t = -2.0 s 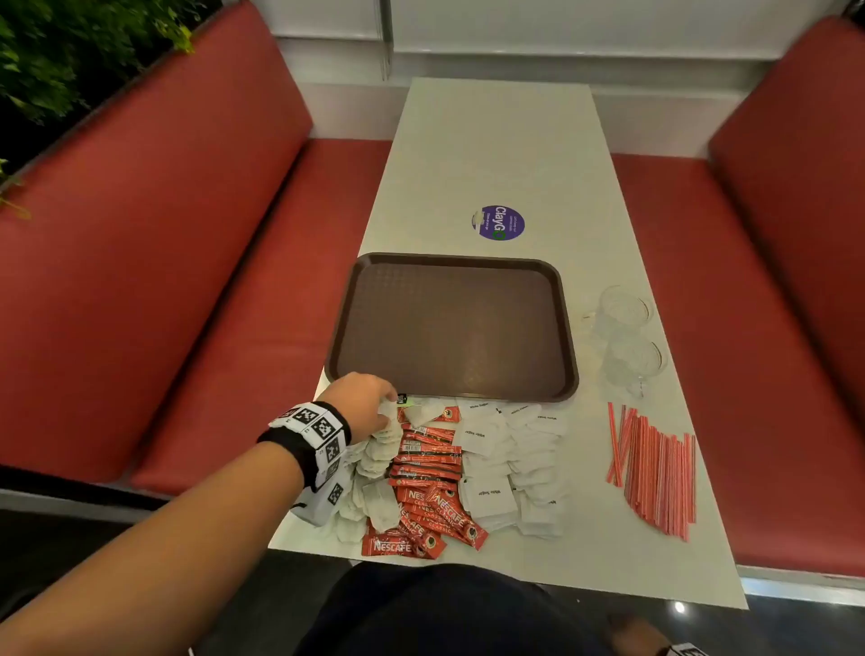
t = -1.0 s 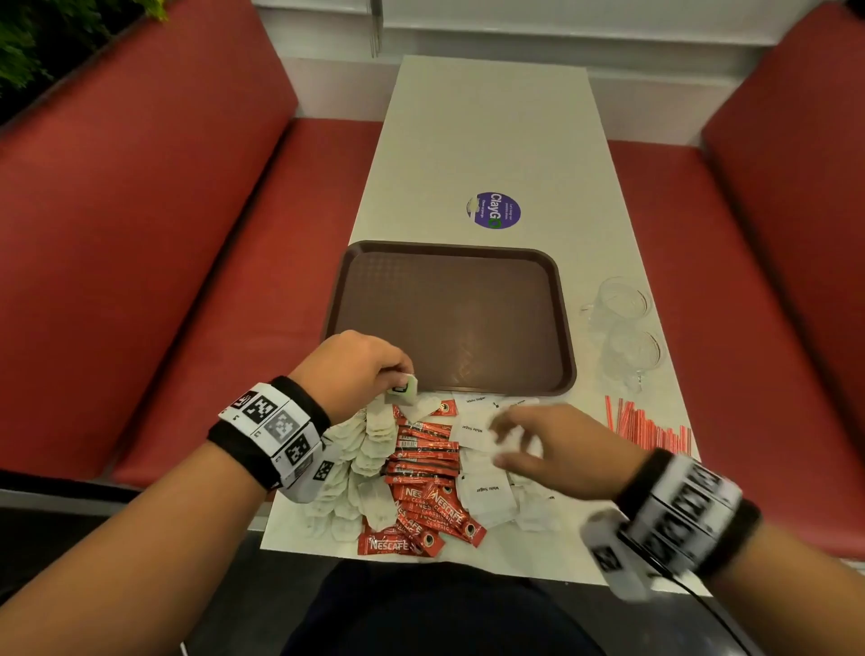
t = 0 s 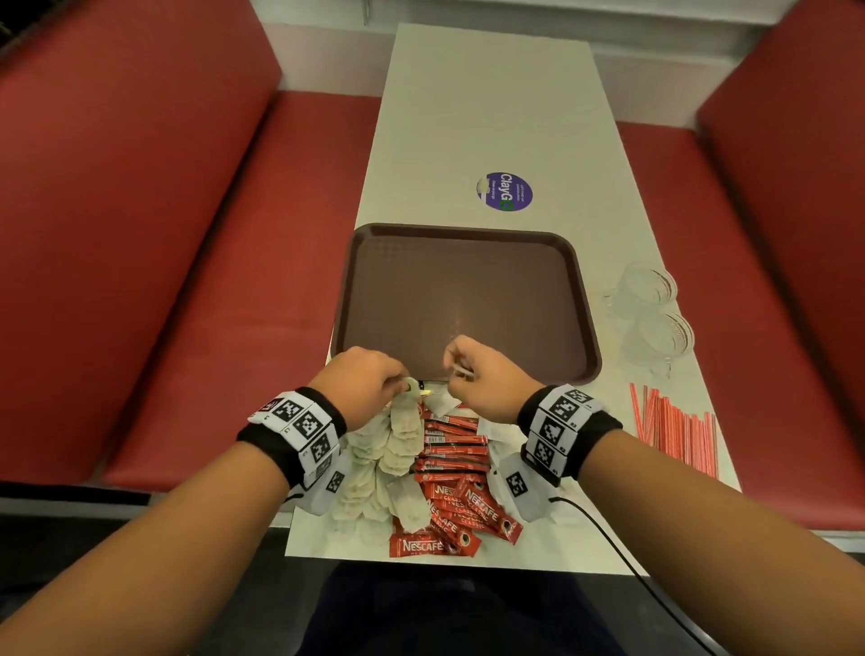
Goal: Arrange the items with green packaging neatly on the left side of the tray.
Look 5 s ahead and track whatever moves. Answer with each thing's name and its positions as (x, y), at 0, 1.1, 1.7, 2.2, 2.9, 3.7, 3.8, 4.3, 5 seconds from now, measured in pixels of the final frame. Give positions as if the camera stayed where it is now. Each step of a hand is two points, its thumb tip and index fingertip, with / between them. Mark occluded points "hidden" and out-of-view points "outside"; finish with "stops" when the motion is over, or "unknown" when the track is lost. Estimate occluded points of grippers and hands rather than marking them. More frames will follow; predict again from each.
green-tagged tea bag: (462, 369) (452, 357) (449, 318) (456, 300) (370, 258) (379, 248) (379, 252) (368, 264) (368, 264)
green-tagged tea bag: (409, 390) (368, 246) (373, 250) stops
green-tagged tea bag: (442, 402) (442, 402) (442, 402) (442, 402) (442, 402) (442, 402) (442, 402) (441, 402) (445, 378)
left hand: (404, 380)/(406, 379) (364, 249)/(358, 250) (379, 226)/(367, 230) (445, 291)/(444, 291) (363, 262)/(357, 256) (384, 263)/(362, 252) (393, 258)/(364, 253) (411, 427)/(411, 402) (413, 444)/(415, 411)
right hand: (451, 381)/(449, 375) (435, 376)/(436, 378) (446, 327)/(450, 328) (442, 302)/(449, 305) (442, 381)/(439, 367) (450, 386)/(447, 381) (450, 386)/(446, 380) (449, 408)/(429, 394) (446, 380)/(468, 384)

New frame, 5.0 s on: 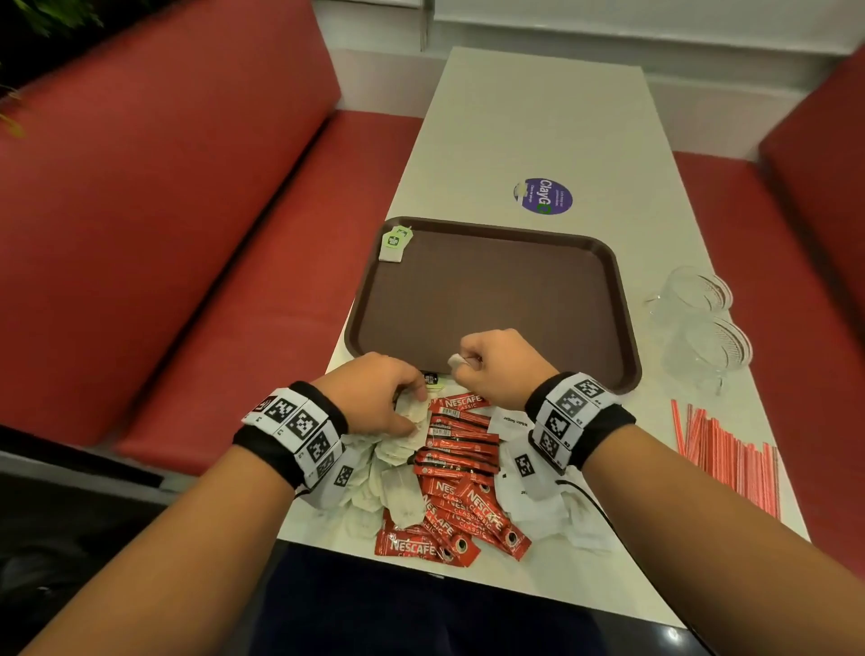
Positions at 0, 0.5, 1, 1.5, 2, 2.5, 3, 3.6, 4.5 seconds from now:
green-tagged tea bag: (458, 363) (457, 358) (451, 324) (447, 291) (460, 284) (458, 285) (466, 286) (452, 302) (396, 239)
green-tagged tea bag: (412, 406) (426, 385) (420, 319) (400, 267) (392, 254) (396, 248) (396, 251) (396, 255) hidden
left hand: (417, 431)/(424, 398) (421, 382)/(426, 383) (427, 308)/(424, 309) (391, 260)/(393, 261) (392, 250)/(385, 238) (394, 260)/(398, 236) (410, 238)/(399, 233) (391, 274)/(386, 260) (391, 228)/(391, 228)
right hand: (459, 366)/(483, 370) (449, 367)/(455, 362) (426, 330)/(424, 328) (429, 294)/(432, 286) (454, 298)/(456, 301) (449, 300)/(451, 301) (459, 295)/(459, 301) (443, 296)/(446, 301) (426, 262)/(423, 255)

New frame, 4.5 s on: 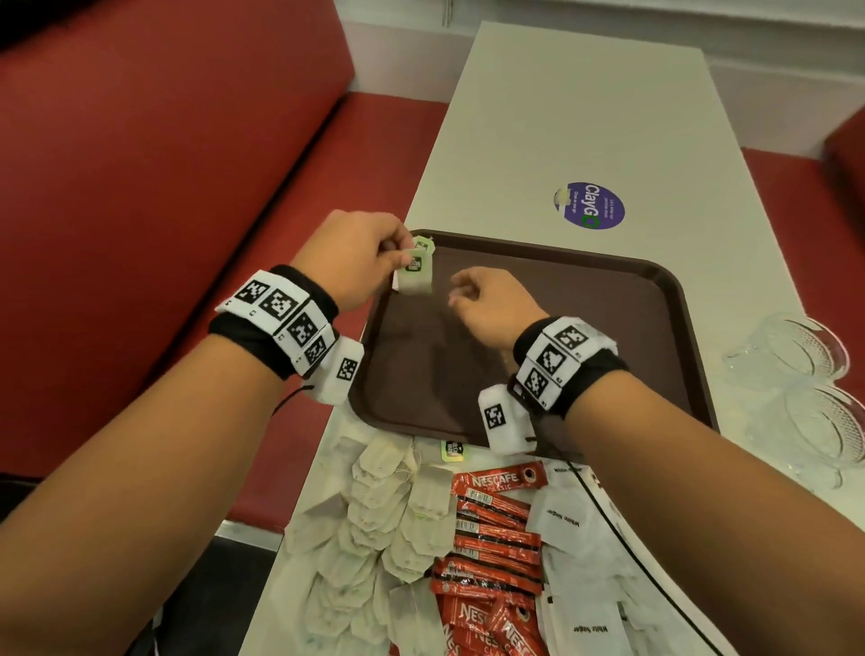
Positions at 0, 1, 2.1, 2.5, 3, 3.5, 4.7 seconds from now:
green-tagged tea bag: (414, 272) (406, 283) (404, 288) (404, 288) (404, 288) (404, 288) hidden
green-tagged tea bag: (431, 490) (431, 490) (431, 490) (430, 487) (445, 446) (488, 427) (485, 340)
green-tagged tea bag: hidden hidden hidden hidden (423, 478) (437, 471) (405, 287)
left hand: (408, 255)/(408, 255) (413, 300)/(407, 272) (403, 418)/(383, 416) (396, 462)/(385, 464) (434, 462)/(422, 443) (438, 445)/(439, 446) (403, 292)/(387, 270)
right hand: (450, 295)/(446, 284) (432, 267)/(425, 249) (430, 390)/(427, 365) (439, 467)/(423, 448) (440, 446)/(454, 444) (477, 439)/(456, 431) (478, 346)/(479, 355)

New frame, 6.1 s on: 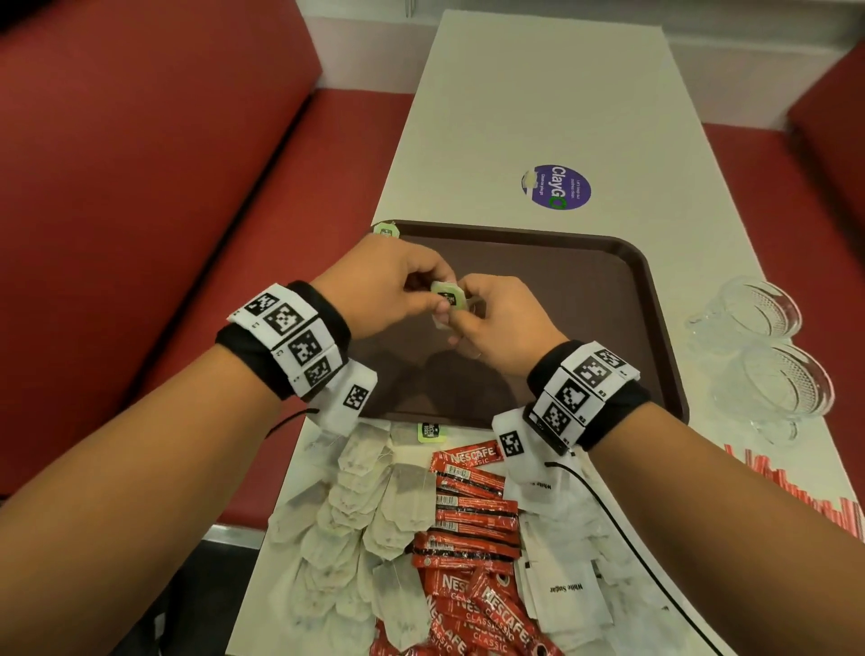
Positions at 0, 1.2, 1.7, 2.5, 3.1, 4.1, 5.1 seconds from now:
green-tagged tea bag: (447, 300) (373, 295) (363, 302) (363, 302) (363, 302) hidden hidden
green-tagged tea bag: (420, 433) (425, 449) (419, 446) (459, 399) (467, 389) (484, 347) (441, 325)
green-tagged tea bag: hidden hidden (360, 449) (396, 420) (425, 384) (369, 300) (369, 300)
left hand: (447, 304)/(452, 293) (393, 288)/(367, 278) (369, 414)/(337, 418) (395, 421)/(392, 421) (420, 381)/(423, 377) (362, 288)/(355, 277) (443, 316)/(442, 315)
right hand: (441, 309)/(447, 312) (419, 441)/(402, 440) (418, 450)/(421, 442) (449, 410)/(443, 409) (422, 390)/(430, 393) (469, 352)/(477, 355) (433, 342)/(448, 345)

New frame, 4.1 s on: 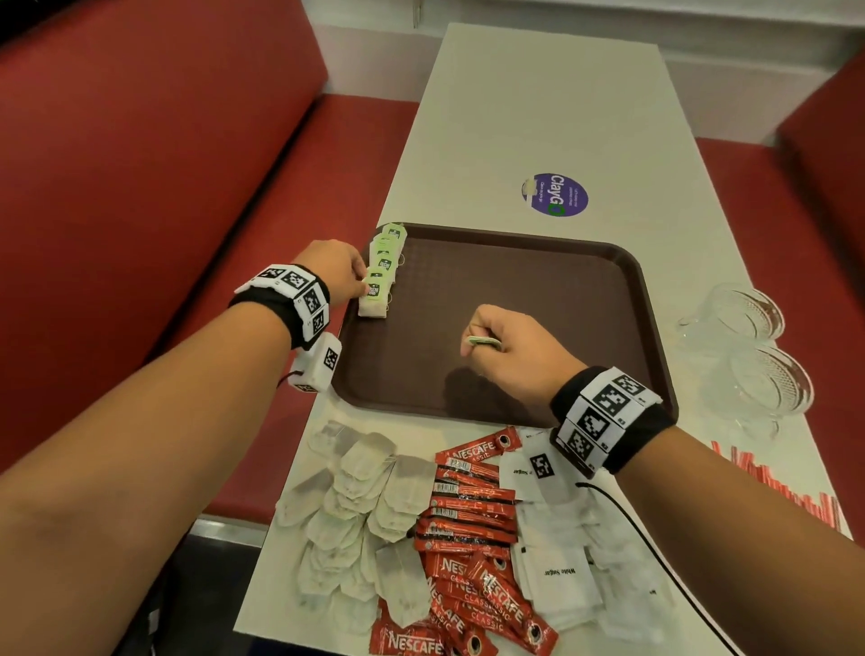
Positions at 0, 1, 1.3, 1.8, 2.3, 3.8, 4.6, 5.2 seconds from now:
green-tagged tea bag: (485, 342) (445, 321) (406, 288) (375, 308) (377, 316) (374, 307) (374, 307) hidden
green-tagged tea bag: hidden hidden hidden hidden hidden (396, 421) (361, 326) (373, 318)
green-tagged tea bag: hidden hidden hidden hidden hidden (450, 399) (450, 364) (462, 373)
left hand: (368, 287)/(361, 276) (446, 313)/(445, 312) (398, 278)/(406, 274) (373, 297)/(373, 287) (391, 312)/(366, 301) (389, 415)/(395, 413) (355, 321)/(357, 313) (372, 311)/(367, 298)
right hand: (471, 348)/(478, 350) (436, 338)/(450, 341) (439, 383)/(440, 359) (453, 422)/(451, 410) (453, 423)/(452, 413) (447, 415)/(454, 416) (443, 368)/(454, 372) (466, 378)/(459, 382)

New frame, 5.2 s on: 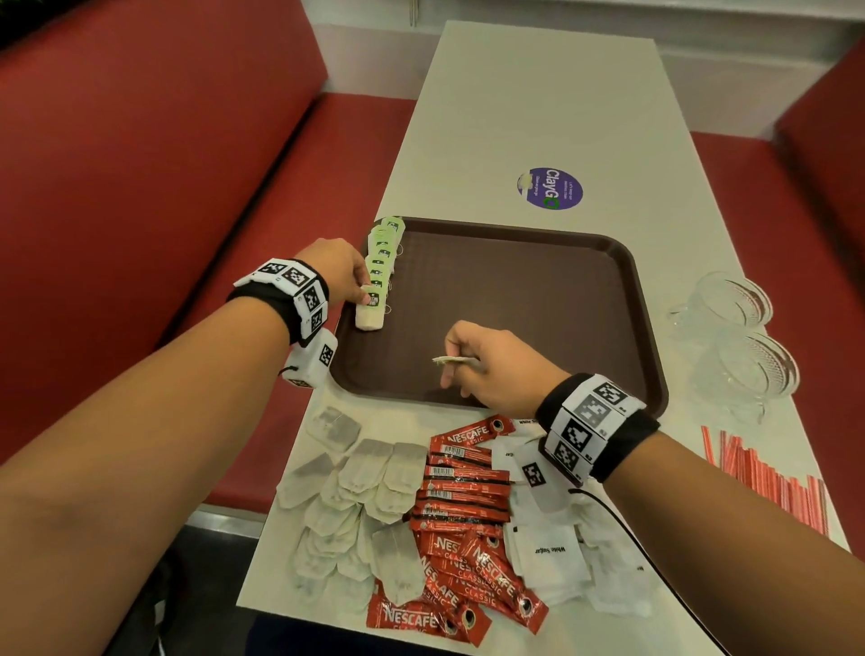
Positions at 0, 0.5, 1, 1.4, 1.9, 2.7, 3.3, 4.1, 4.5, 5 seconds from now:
green-tagged tea bag: (456, 360) (447, 358) (446, 346) (426, 320) (366, 315) (367, 311) (367, 311) (367, 311) hidden hidden
green-tagged tea bag: (334, 429) (334, 429) (334, 429) (334, 429) (334, 429) (334, 429) (347, 429) (331, 400) (409, 370) (359, 343)
left hand: (370, 301)/(364, 289) (392, 306)/(367, 293) (448, 333)/(435, 333) (422, 309)/(425, 306) (370, 302)/(365, 293) (379, 352)/(364, 353) (339, 443)/(340, 421) (337, 393)/(335, 389) (403, 373)/(401, 372) (362, 331)/(358, 323)
right hand: (459, 364)/(453, 368) (439, 363)/(439, 365) (432, 334)/(440, 347) (420, 343)/(421, 339) (443, 405)/(439, 394) (422, 413)/(425, 384) (407, 485)/(406, 476) (417, 409)/(431, 417) (388, 385)/(404, 384) (422, 352)/(430, 371)

